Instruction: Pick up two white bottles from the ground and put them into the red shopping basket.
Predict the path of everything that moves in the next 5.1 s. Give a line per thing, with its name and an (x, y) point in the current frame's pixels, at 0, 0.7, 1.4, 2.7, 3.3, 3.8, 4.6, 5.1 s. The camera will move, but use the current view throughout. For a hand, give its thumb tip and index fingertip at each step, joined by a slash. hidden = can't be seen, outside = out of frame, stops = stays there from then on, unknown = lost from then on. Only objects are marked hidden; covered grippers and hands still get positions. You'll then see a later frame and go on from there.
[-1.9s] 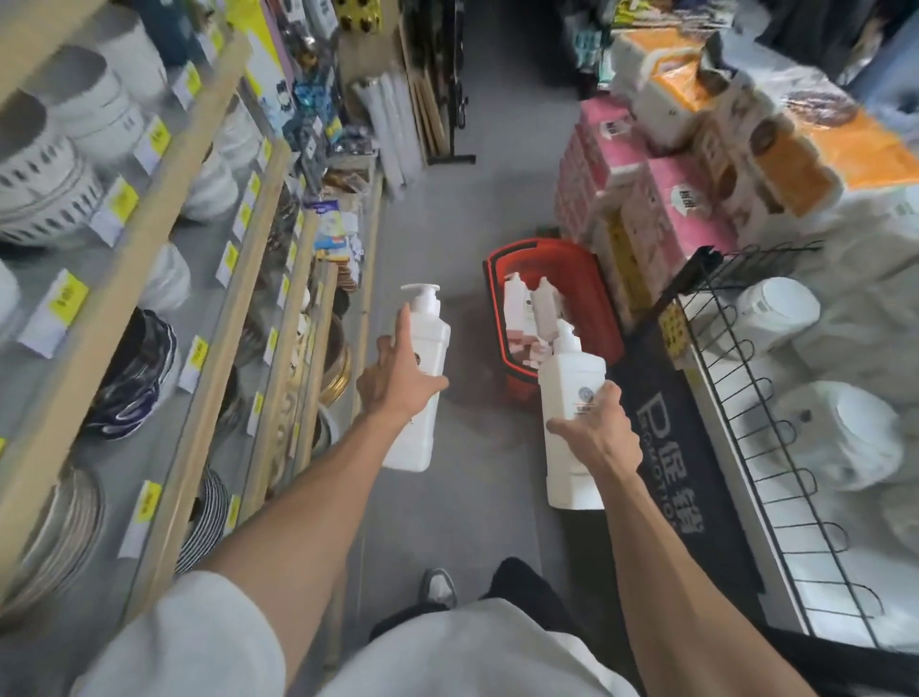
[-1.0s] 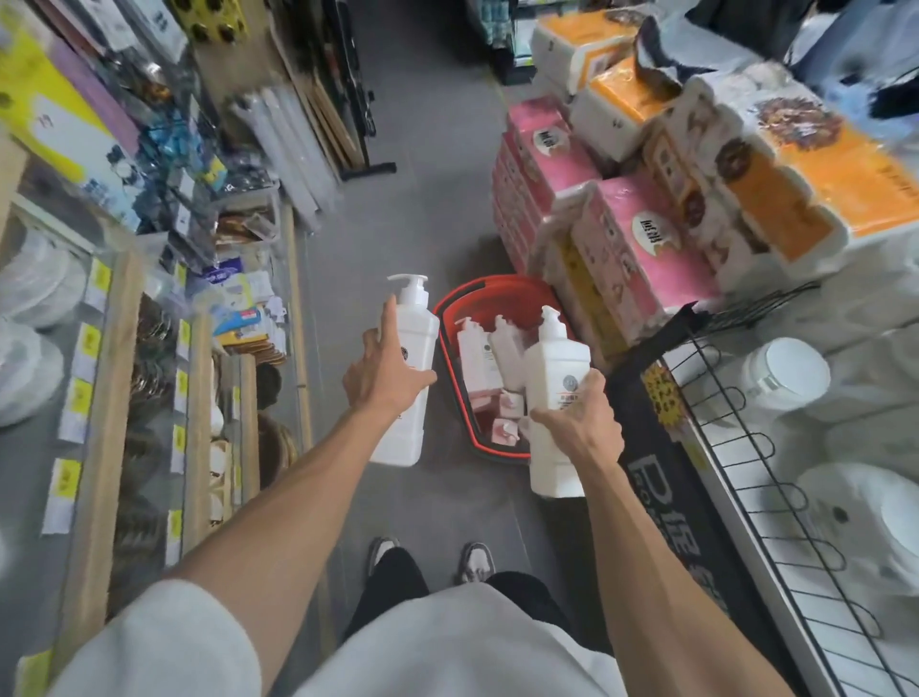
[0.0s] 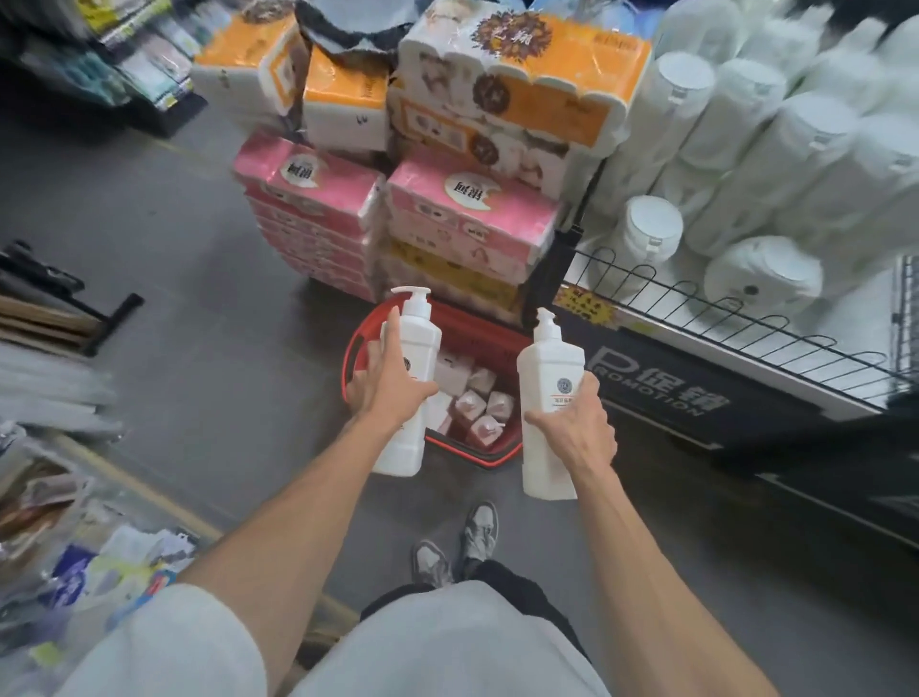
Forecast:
white pump bottle: (408, 388) (431, 344) (451, 351) (473, 382) (476, 387) stops
white pump bottle: (551, 414) (549, 385) (504, 376) (505, 397) stops
left hand: (434, 386)/(391, 310) (454, 345)/(425, 274) (467, 352)/(459, 304) (487, 385)/(478, 345) (491, 388)/(478, 352) (491, 386)/(478, 355) (510, 336)/(526, 318) (592, 364)/(621, 346)
right hand: (527, 412)/(575, 390) (529, 383)/(575, 366) (489, 372)/(527, 367) (493, 393)/(526, 389) (489, 389)/(521, 389) (489, 386)/(519, 386) (537, 368)/(551, 365) (619, 426)/(645, 421)

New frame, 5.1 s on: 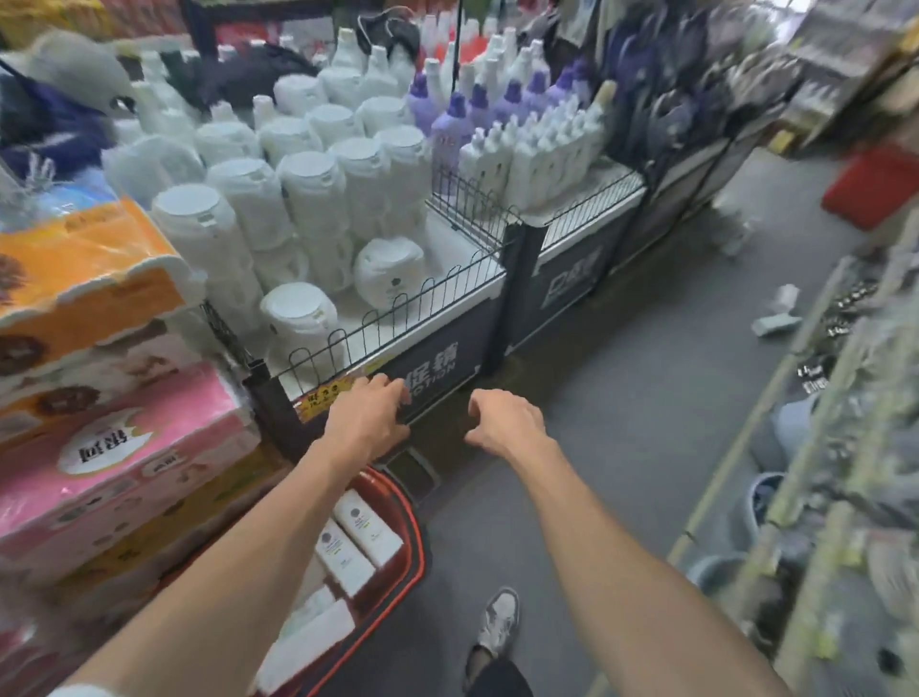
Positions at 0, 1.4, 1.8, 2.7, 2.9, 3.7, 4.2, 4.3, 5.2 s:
left hand: (410, 425)/(407, 393) (709, 233)/(721, 219) (732, 210)/(742, 199) (789, 150)/(794, 142) (794, 146)/(799, 140) (825, 123)/(828, 118) (831, 107)/(832, 101) (832, 103)/(833, 98) (824, 119)/(825, 116)
right hand: (469, 432)/(473, 410) (795, 272)/(802, 265) (805, 241)/(812, 237) (843, 173)/(846, 170) (847, 168)/(850, 166) (886, 142)/(888, 141) (876, 126)/(876, 126) (878, 122)/(877, 122) (859, 129)/(860, 129)

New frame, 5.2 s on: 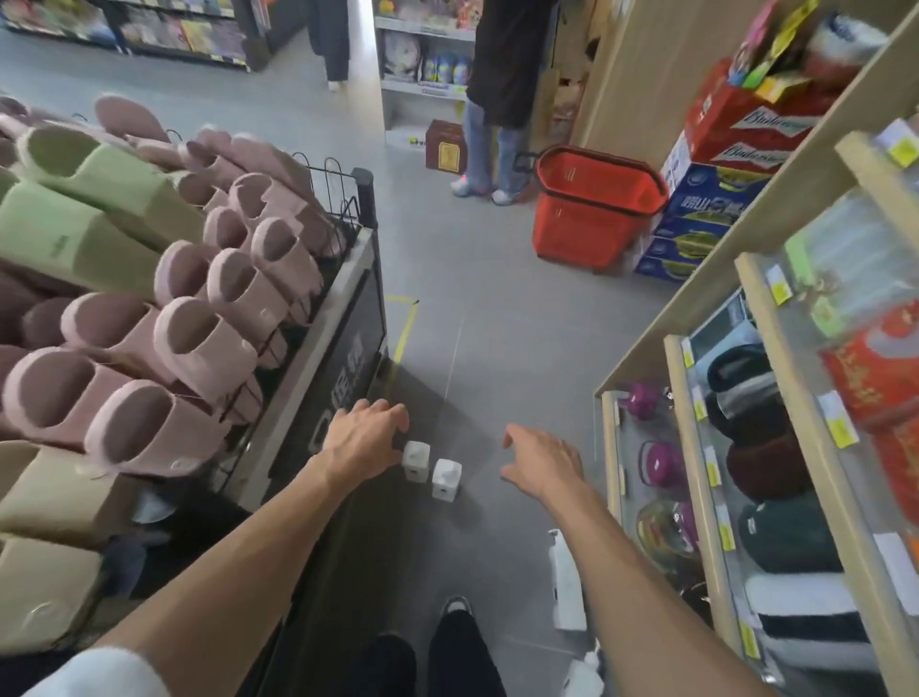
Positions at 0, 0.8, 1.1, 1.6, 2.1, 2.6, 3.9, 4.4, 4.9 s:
white pump bottle: (416, 461) (416, 461) (416, 461) (419, 461) (415, 471) (418, 448) (326, 594) outside outside
white pump bottle: (447, 480) (447, 480) (447, 480) (446, 478) (447, 479) (469, 452) (517, 573) (441, 649) outside
left hand: (403, 451)/(404, 420) (396, 480)/(392, 461) (409, 484)/(403, 449) (419, 470)/(413, 447) (419, 480)/(409, 456) (426, 462)/(415, 426) (379, 573)/(303, 506) outside outside
right hand: (506, 467)/(508, 444) (453, 490)/(458, 471) (446, 497)/(458, 470) (439, 493)/(451, 466) (439, 492)/(453, 467) (452, 467)/(479, 437) (480, 571)/(533, 512) (395, 692)/(417, 590) outside

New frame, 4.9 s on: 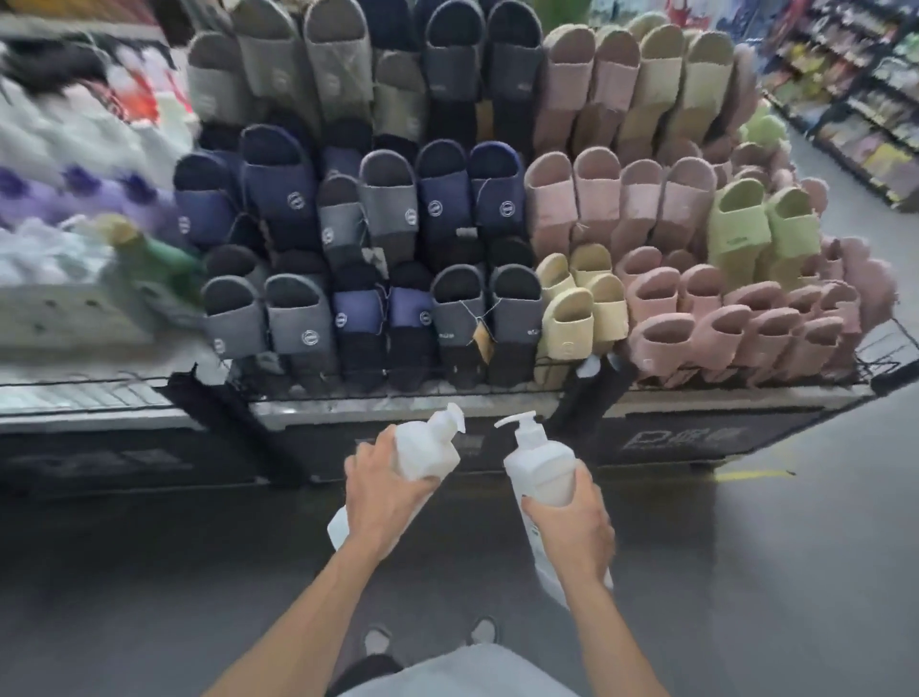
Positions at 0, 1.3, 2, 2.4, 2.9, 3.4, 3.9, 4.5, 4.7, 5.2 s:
white pump bottle: (399, 480) outside outside outside outside outside outside outside outside outside
white pump bottle: (554, 513) outside outside outside outside outside outside outside outside outside
left hand: (437, 471)/(401, 428) outside outside outside outside outside outside outside outside outside
right hand: (530, 496)/(567, 467) outside outside outside outside outside outside outside outside outside

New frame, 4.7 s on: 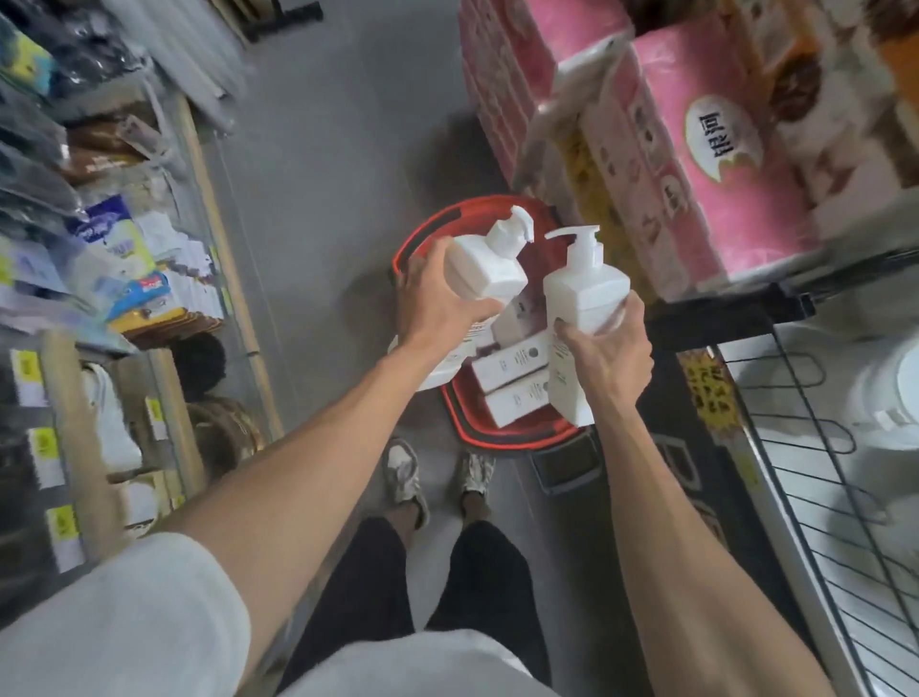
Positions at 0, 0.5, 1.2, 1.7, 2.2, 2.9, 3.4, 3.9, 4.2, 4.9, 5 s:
white pump bottle: (462, 302) (468, 298) (466, 287) (464, 279) (473, 291) (479, 291) (478, 285) (487, 290) (487, 290) hidden hidden
white pump bottle: (583, 336) (550, 291) (518, 250) (506, 252) (511, 261) (514, 262) (527, 272) (527, 272) (527, 272) hidden hidden
left hand: (510, 306)/(463, 249) (492, 282)/(456, 250) (484, 266)/(451, 253) (476, 249)/(444, 255) (483, 267)/(446, 265) (489, 270)/(448, 267) (484, 283)/(482, 265) (539, 277)/(556, 240) (649, 367)/(695, 321) outside outside
right hand: (557, 320)/(616, 296) (541, 292)/(585, 270) (510, 258)/(548, 228) (503, 263)/(530, 238) (507, 270)/(533, 250) (506, 271)/(533, 250) (532, 276)/(542, 261) (591, 309)/(610, 292) (703, 443)/(737, 419) outside outside

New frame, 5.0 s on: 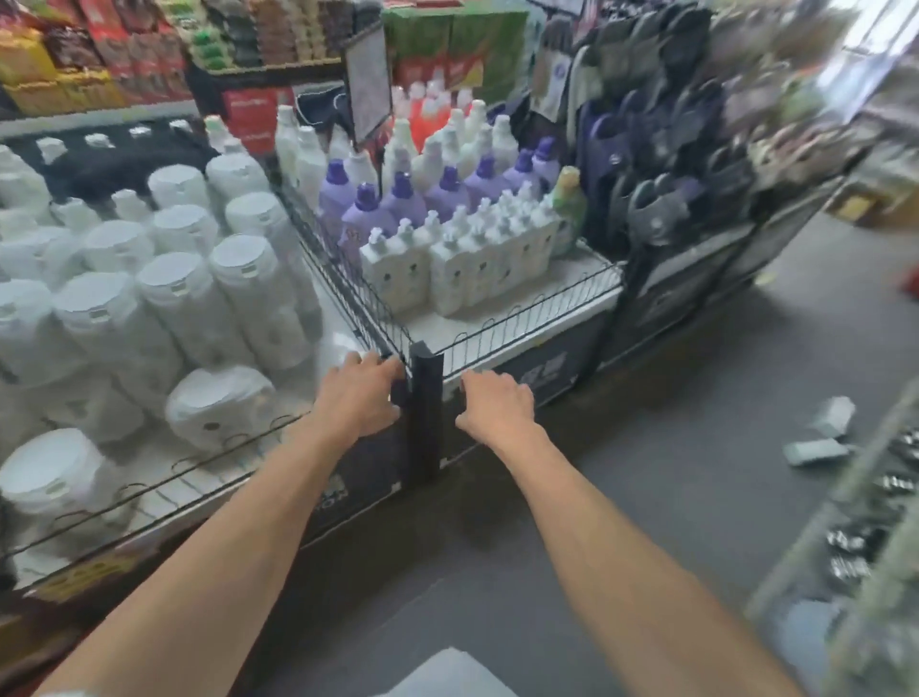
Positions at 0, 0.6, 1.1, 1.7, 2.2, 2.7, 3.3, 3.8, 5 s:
left hand: (400, 405)/(401, 372) (669, 339)/(684, 316) (805, 313)/(829, 297) (889, 279)/(909, 268) outside outside outside outside (854, 391)/(869, 393)
right hand: (465, 412)/(467, 389) (738, 373)/(747, 359) (893, 368)/(911, 359) outside outside outside outside outside (876, 414)/(888, 414)

